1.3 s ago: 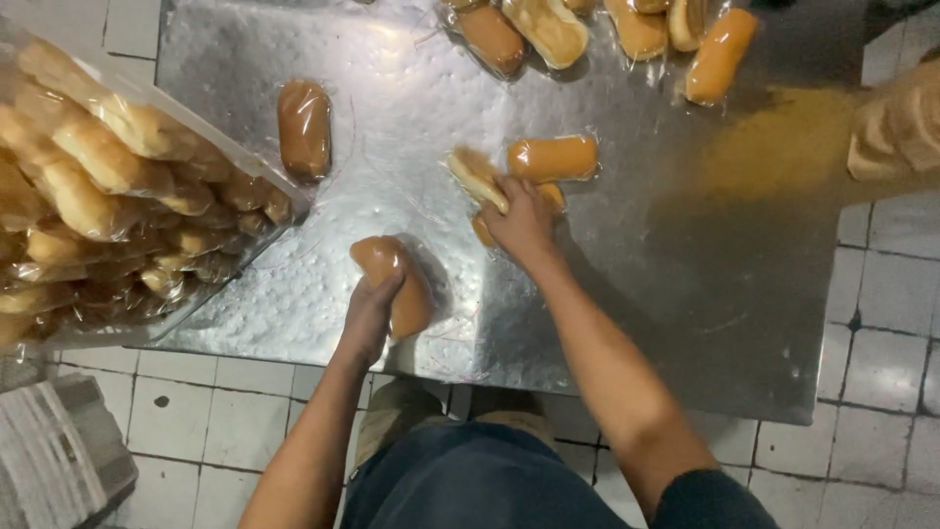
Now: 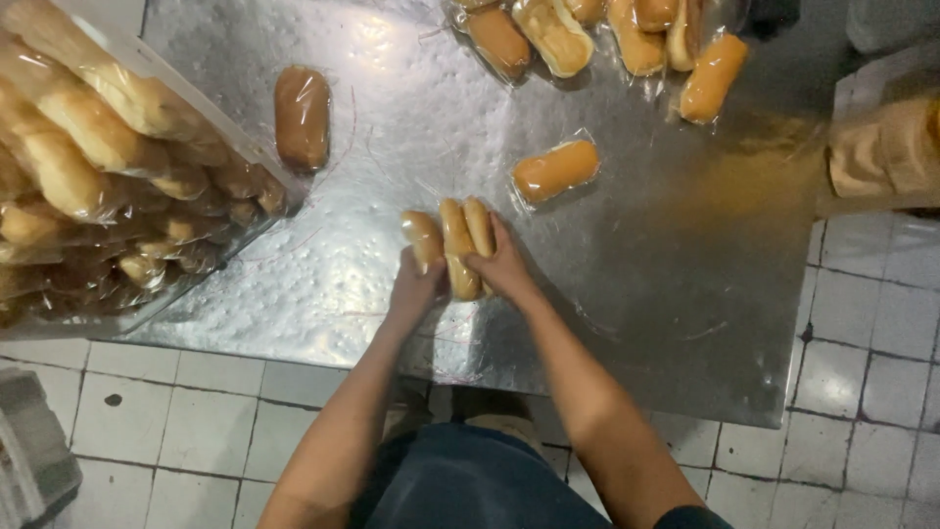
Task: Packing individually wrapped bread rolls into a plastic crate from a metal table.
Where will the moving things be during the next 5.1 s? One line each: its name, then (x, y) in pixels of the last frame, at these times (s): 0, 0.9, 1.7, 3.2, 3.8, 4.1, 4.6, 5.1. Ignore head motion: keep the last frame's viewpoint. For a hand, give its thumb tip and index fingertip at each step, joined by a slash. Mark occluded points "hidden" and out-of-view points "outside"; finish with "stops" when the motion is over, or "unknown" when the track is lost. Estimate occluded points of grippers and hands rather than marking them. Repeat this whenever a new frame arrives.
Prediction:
wrapped golden bread roll: (423, 241) outside hidden hidden hidden hidden hidden hidden
wrapped pale bread roll: (457, 247) outside hidden hidden hidden hidden hidden hidden
wrapped golden bread roll: (479, 235) outside hidden hidden hidden hidden hidden hidden
wrapped brown bread roll: (301, 118) (301, 118) (301, 118) (301, 118) (279, 280) (296, 316) outside outside
wrapped orange bread roll: (555, 170) (555, 170) (554, 167) (481, 281) (466, 314) (447, 325) (120, 328) outside
wrapped brown bread roll: hidden outside outside (433, 169) (406, 241) stops
wrapped pale-edged bread roll: (554, 34) (554, 34) (554, 34) (488, 219) (494, 229) stops
wrapped golden bread roll: (637, 41) (637, 41) (637, 41) (470, 145) (467, 157) stops
wrapped brown bread roll: (655, 10) (655, 10) (655, 10) (522, 144) (522, 162) stops
wrapped orange bread roll: (684, 32) (684, 32) (684, 32) (565, 174) stops
left hand: (445, 252)/(424, 247) outside (361, 165)/(334, 125) (442, 174)/(424, 137) (250, 256)/(275, 263) (259, 303)/(290, 283) outside outside
right hand: (458, 255)/(490, 207) outside (551, 211)/(546, 161) (482, 174)/(504, 123) (486, 339)/(491, 282) (455, 355)/(472, 326) (184, 371)/(219, 270) outside

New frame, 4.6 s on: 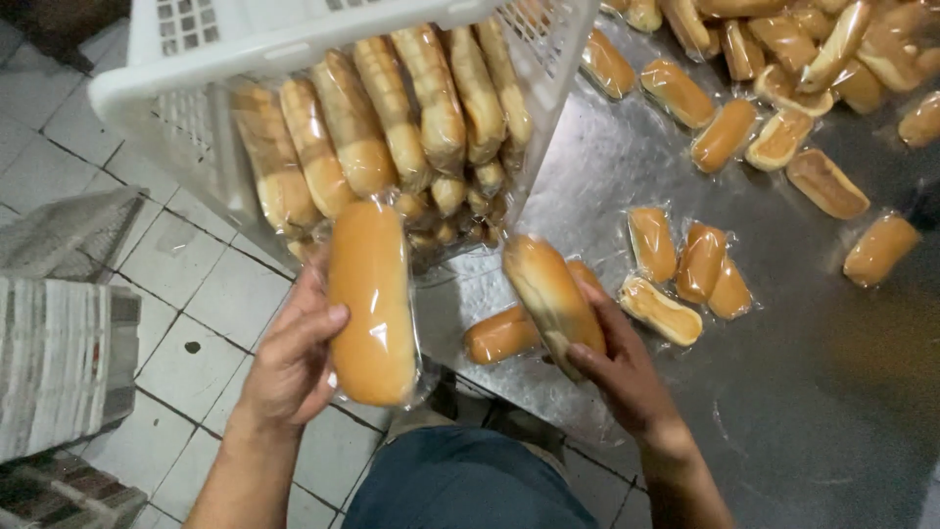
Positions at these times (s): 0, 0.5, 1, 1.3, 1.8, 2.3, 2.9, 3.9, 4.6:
white plastic crate: (360, 125) (360, 125) (360, 125) (360, 125) (360, 125) (360, 125) (360, 125) (360, 125) (380, 133)
wrapped brown bread roll: (370, 301) (315, 132) hidden hidden hidden hidden hidden hidden hidden
wrapped orange bread roll: (554, 301) (394, 98) (374, 114) hidden hidden hidden hidden hidden hidden
wrapped brown bread roll: (504, 335) (504, 335) (504, 335) (521, 331) (508, 335) (408, 75) hidden hidden hidden
wrapped brown bread roll: (583, 278) (583, 278) (583, 278) (583, 278) (583, 278) (583, 278) hidden (516, 267) (332, 131)
wrapped pale-edged bread roll: (661, 310) (661, 310) (661, 310) (661, 310) (677, 324) (513, 100) (506, 48) (499, 62) (499, 62)
left hand: (346, 313)/(352, 241) (281, 91)/(225, 57) (292, 118)/(271, 91) (527, 357)/(522, 313) (558, 361)/(527, 300) (457, 100)/(390, 54) (446, 48)/(402, 90) (368, 293)/(328, 271) (263, 251)/(243, 220)
right hand: (570, 347)/(569, 279) (374, 114)/(416, 49) (344, 162)/(369, 108) (624, 320)/(631, 288) (684, 337)/(684, 314) (558, 89)/(554, 36) (510, 110)/(533, 49) (546, 319)/(563, 248) (283, 163)/(330, 97)

